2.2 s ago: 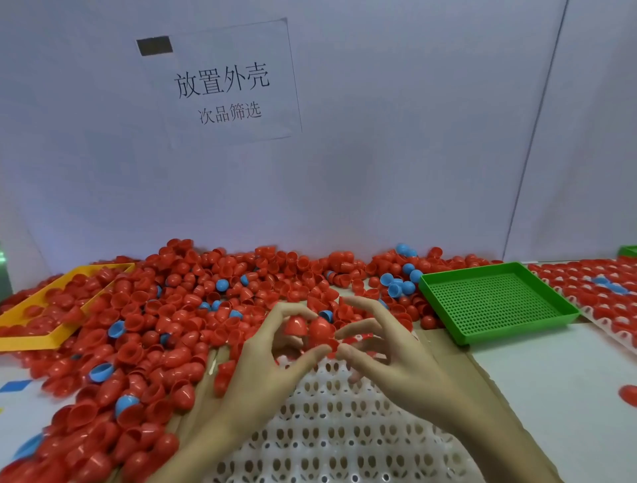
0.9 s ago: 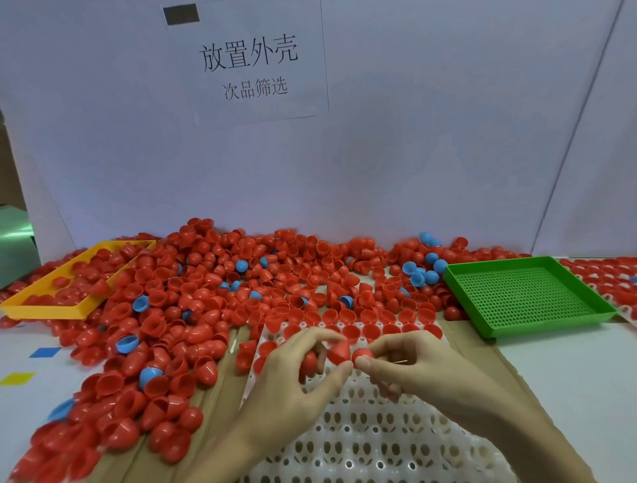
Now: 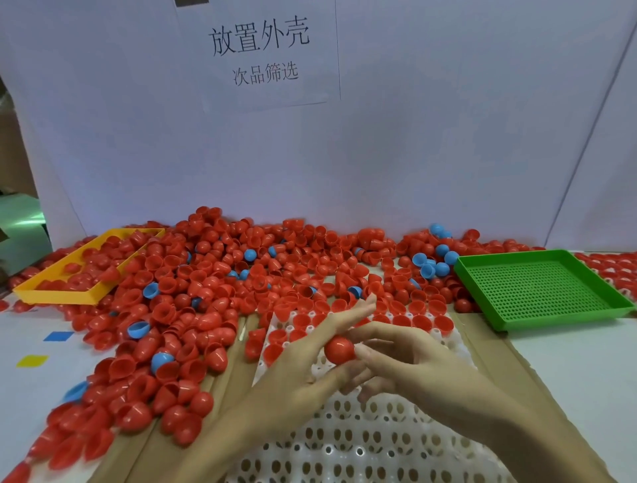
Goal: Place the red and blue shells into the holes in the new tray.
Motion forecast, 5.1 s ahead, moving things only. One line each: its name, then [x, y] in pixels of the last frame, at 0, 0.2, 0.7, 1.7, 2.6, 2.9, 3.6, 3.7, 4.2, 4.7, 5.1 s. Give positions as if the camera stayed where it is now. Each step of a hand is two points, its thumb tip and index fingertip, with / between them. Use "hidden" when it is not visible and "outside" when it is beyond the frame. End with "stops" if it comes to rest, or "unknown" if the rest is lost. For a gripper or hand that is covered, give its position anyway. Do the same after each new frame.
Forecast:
red plastic shell: [339, 350] [341, 355] [355, 332] [302, 352] stops
red plastic shell: hidden hidden hidden hidden [350, 311] [357, 348] [357, 337] [351, 349] [339, 344] [346, 353] [346, 353]
red plastic shell: hidden hidden hidden hidden hidden [333, 344] [330, 327] [329, 329] [326, 339] [322, 347] [323, 351]
left hand: [361, 359]/[372, 307] [366, 364]/[374, 310] [342, 334]/[343, 329] [320, 330]/[323, 326] [335, 322]/[330, 331] [341, 354]/[329, 363] [334, 342]/[335, 332] [337, 338]/[339, 343] [336, 335]/[338, 324] [343, 341]/[346, 335] [293, 306]/[301, 293]
right hand: [354, 346]/[335, 339] [356, 347]/[345, 342] [361, 342]/[355, 322] [383, 334]/[366, 338] [374, 323]/[378, 286] [358, 358]/[352, 337] [356, 348]/[349, 330] [350, 364]/[347, 336] [382, 333]/[360, 333] [389, 330]/[368, 333] [386, 336]/[366, 340]

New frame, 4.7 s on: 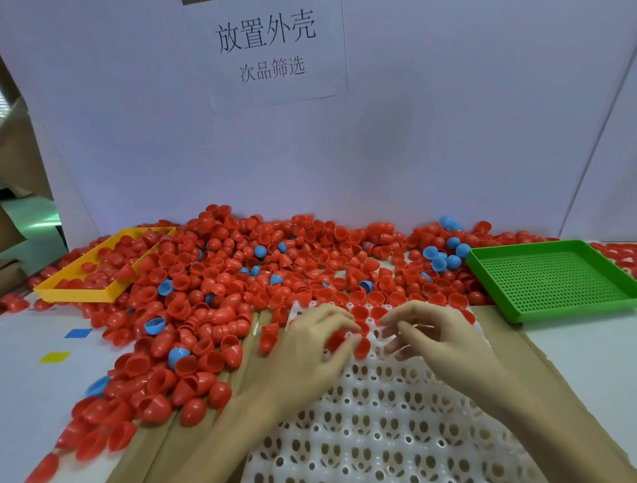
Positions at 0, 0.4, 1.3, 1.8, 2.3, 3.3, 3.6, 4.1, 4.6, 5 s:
left hand: [357, 334]/[360, 328] [306, 300]/[313, 288] [307, 319]/[313, 320] [313, 318]/[318, 293] [257, 306]/[266, 282] [243, 316]/[244, 303] [285, 303]/[285, 281] [257, 310]/[267, 299] [273, 315]/[277, 314] [278, 314]/[283, 316]
right hand: [402, 323]/[382, 326] [400, 328]/[380, 333] [398, 326]/[384, 314] [399, 327]/[384, 315] [399, 327]/[384, 317] [398, 330]/[381, 321] [398, 325]/[381, 319] [414, 314]/[395, 311] [405, 252]/[391, 231] [391, 266]/[384, 262]

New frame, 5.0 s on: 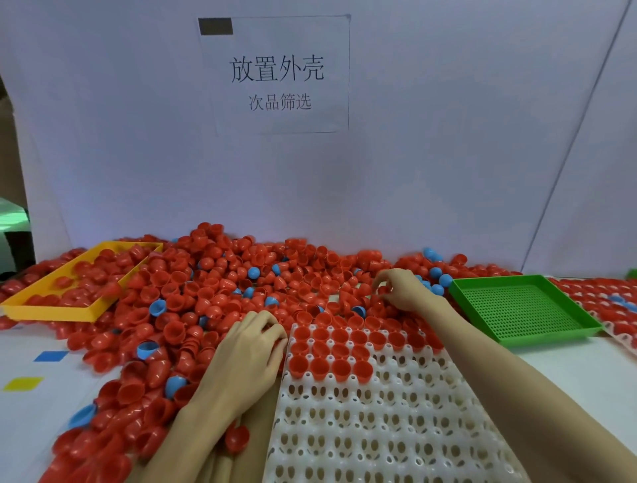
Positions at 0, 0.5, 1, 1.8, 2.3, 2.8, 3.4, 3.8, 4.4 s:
red plastic shell: hidden hidden [354, 353] [384, 373] [385, 375] [399, 388] [395, 363] [378, 364] [378, 364]
red plastic shell: hidden [367, 322] [382, 352] [386, 354] [386, 360] [379, 352] stops
left hand: [282, 337]/[286, 340] [339, 348]/[330, 306] [362, 371]/[353, 338] [370, 388]/[388, 358] [383, 400]/[390, 370] [398, 438]/[401, 408] [411, 474]/[405, 409] [414, 472]/[402, 406] [405, 453]/[396, 398]
right hand: [382, 292]/[375, 288] [367, 339]/[364, 282] [378, 365]/[369, 340] [385, 362]/[376, 354] [384, 368]/[375, 356] [397, 353]/[391, 347] [393, 357]/[385, 349] [387, 347]/[376, 345] [373, 295]/[367, 282]

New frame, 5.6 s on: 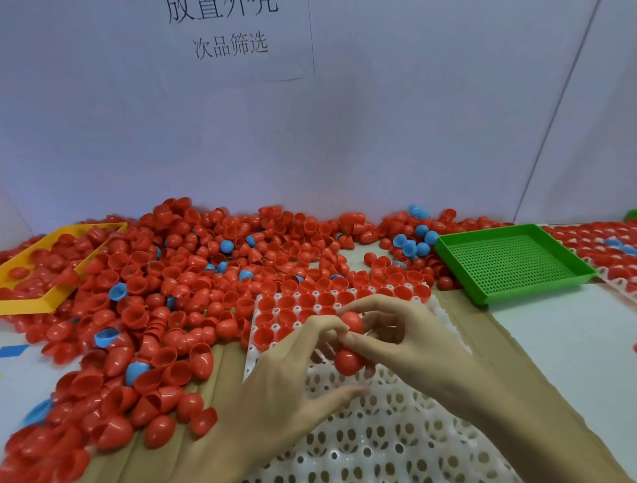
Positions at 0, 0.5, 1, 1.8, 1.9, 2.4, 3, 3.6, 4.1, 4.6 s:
red plastic shell: [348, 361] [351, 342] [354, 326] [346, 349] [344, 348] [354, 337] [375, 328] stops
red plastic shell: [350, 324] [328, 325] [289, 303] [326, 334] [323, 330] [330, 320] [369, 311] stops
red plastic shell: hidden hidden hidden hidden hidden hidden hidden hidden [348, 252] [317, 321]
red plastic shell: hidden hidden hidden hidden hidden hidden hidden hidden [338, 241] [340, 346]
left hand: [372, 389]/[351, 328] [316, 323]/[331, 315] [294, 311]/[293, 287] [338, 347]/[341, 318] [332, 339]/[338, 307] [327, 331]/[323, 299] [340, 363]/[342, 362] [338, 363]/[338, 365] [333, 357]/[337, 360] [326, 334]/[322, 310]
right hand: [342, 338]/[340, 315] [342, 332]/[338, 311] [356, 318]/[351, 315] [339, 335]/[344, 351] [346, 332]/[346, 335] [361, 331]/[344, 325] [373, 302]/[367, 300] [354, 256]/[318, 248] [344, 242]/[344, 243] [332, 335]/[321, 334]

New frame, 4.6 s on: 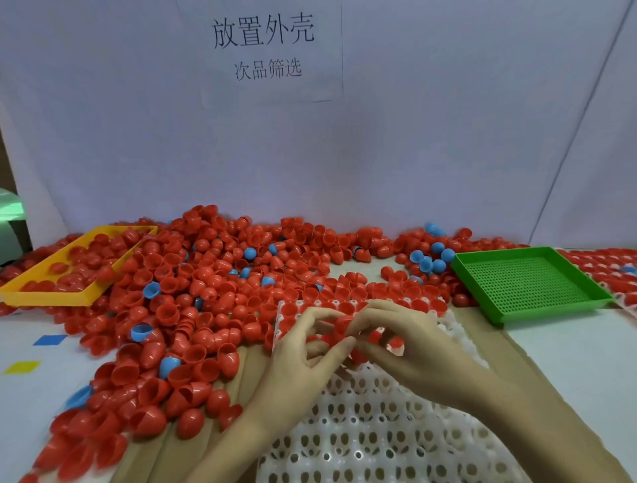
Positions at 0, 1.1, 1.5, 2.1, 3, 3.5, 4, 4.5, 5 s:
red plastic shell: [343, 327] [344, 328] [356, 354] [415, 336] hidden hidden hidden hidden hidden
red plastic shell: [360, 354] [368, 316] [345, 329] [408, 320] stops
left hand: [352, 339]/[348, 317] [349, 337]/[353, 317] [342, 328]/[356, 312] [344, 331]/[363, 340] [371, 355]/[377, 339] [314, 318]/[321, 307] [291, 266]/[288, 256] [272, 264]/[278, 260] [380, 321]/[373, 293]
right hand: [356, 341]/[346, 339] [370, 328]/[364, 299] [365, 344]/[350, 332] [420, 321]/[410, 314] [397, 328]/[374, 320] [396, 329]/[365, 327] [403, 321]/[381, 328] [416, 314]/[396, 327] [399, 309]/[394, 265]

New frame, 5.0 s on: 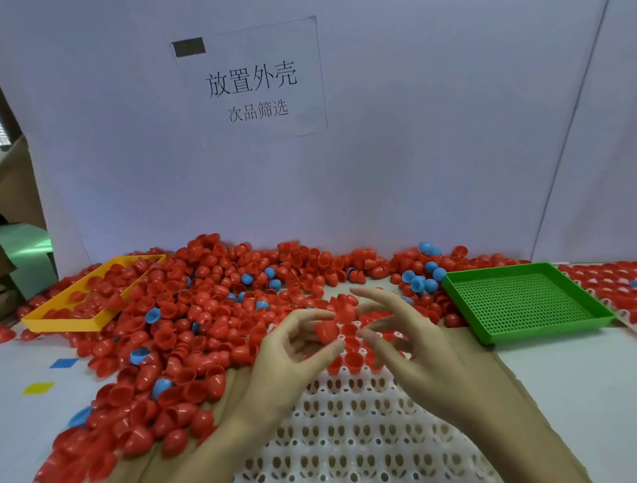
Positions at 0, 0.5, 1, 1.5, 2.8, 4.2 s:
red plastic shell: [326, 332] [325, 341] [338, 377] [410, 347] hidden hidden
left hand: [344, 344]/[338, 317] [337, 362]/[336, 327] [330, 347]/[332, 334] [325, 358]/[332, 362] [294, 274]/[300, 263] [329, 361]/[341, 342]
right hand: [365, 333]/[356, 290] [349, 362]/[338, 346] [341, 368]/[331, 352] [411, 339]/[401, 331] [392, 329]/[383, 305] [361, 346]/[362, 323]

